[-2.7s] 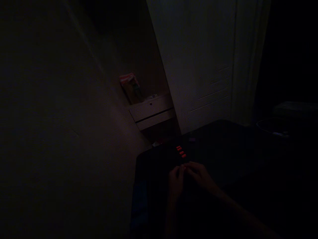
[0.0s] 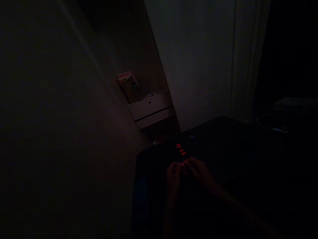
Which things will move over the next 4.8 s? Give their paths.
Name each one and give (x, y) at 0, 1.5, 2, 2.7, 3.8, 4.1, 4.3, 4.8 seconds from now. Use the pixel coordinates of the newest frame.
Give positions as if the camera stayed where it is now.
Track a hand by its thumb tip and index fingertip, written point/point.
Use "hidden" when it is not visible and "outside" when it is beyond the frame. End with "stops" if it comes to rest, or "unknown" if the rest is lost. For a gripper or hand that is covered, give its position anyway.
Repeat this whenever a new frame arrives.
right hand: (186, 162)/(184, 166) (183, 166)/(182, 167) (185, 164)/(185, 168) (181, 168)/(180, 168) (185, 163)/(184, 168) (182, 166)/(181, 169) stops

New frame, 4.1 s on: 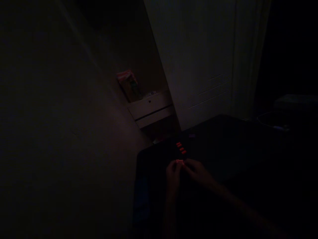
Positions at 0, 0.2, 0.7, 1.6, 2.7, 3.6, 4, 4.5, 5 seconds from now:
right hand: (183, 165)/(181, 167) (181, 166)/(182, 165) (183, 165)/(180, 166) (186, 160)/(185, 159) (186, 164)/(183, 162) (187, 163)/(183, 163) (185, 167)/(180, 161) (185, 164)/(182, 165) (188, 160)/(185, 163)

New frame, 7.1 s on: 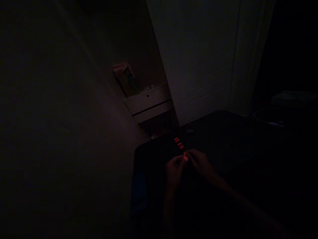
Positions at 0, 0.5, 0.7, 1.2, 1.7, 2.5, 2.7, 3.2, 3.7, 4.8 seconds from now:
left hand: (186, 158)/(186, 157) (185, 157)/(183, 157) (183, 157)/(181, 157) (183, 157)/(181, 157) (185, 158)/(183, 155) (177, 156)/(179, 159) (180, 156)/(182, 159) (185, 158)/(182, 155) (182, 157)/(180, 158) (185, 158)/(184, 155)
right hand: (187, 154)/(184, 156) (186, 154)/(184, 158) (184, 156)/(182, 158) (183, 156)/(182, 157) (185, 156)/(183, 158) (182, 160)/(178, 160) (184, 157)/(181, 159) (186, 156)/(181, 156) (184, 158)/(180, 157) (186, 155)/(185, 159)

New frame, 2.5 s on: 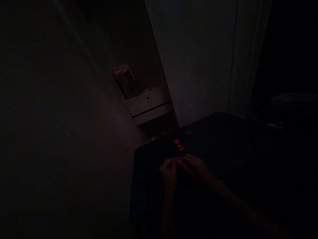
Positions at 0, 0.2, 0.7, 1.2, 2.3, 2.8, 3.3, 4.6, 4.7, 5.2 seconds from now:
left hand: (176, 158)/(178, 161) (179, 158)/(181, 162) (184, 160)/(181, 157) (181, 159)/(179, 160) (184, 160)/(183, 157) (186, 162)/(183, 159) (178, 160)/(178, 162) stops
right hand: (181, 163)/(177, 163) (183, 159)/(180, 161) (185, 158)/(180, 158) (183, 160)/(179, 159) (185, 157)/(184, 161) (184, 158)/(182, 161) (179, 163)/(177, 164) (181, 160)/(178, 158) (181, 160)/(178, 158) (181, 159)/(180, 160)

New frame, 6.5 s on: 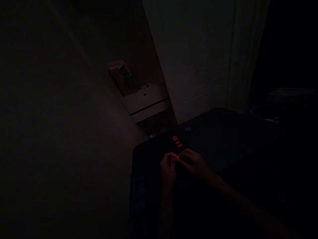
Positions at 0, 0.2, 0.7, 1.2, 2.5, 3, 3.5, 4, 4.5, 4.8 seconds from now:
left hand: (175, 154)/(176, 156) (175, 154)/(176, 156) (177, 154)/(181, 153) (180, 156)/(180, 154) (178, 156)/(179, 155) (181, 155)/(183, 159) (177, 155)/(177, 158) (178, 155)/(181, 157) (182, 157)/(181, 154) (181, 157)/(179, 156)
right hand: (178, 159)/(177, 159) (179, 160)/(177, 161) (183, 153)/(182, 155) (182, 155)/(180, 157) (180, 154)/(180, 155) (183, 155)/(181, 157) (180, 162)/(174, 154) (181, 157)/(178, 158) (185, 154)/(181, 154) (183, 154)/(180, 155)

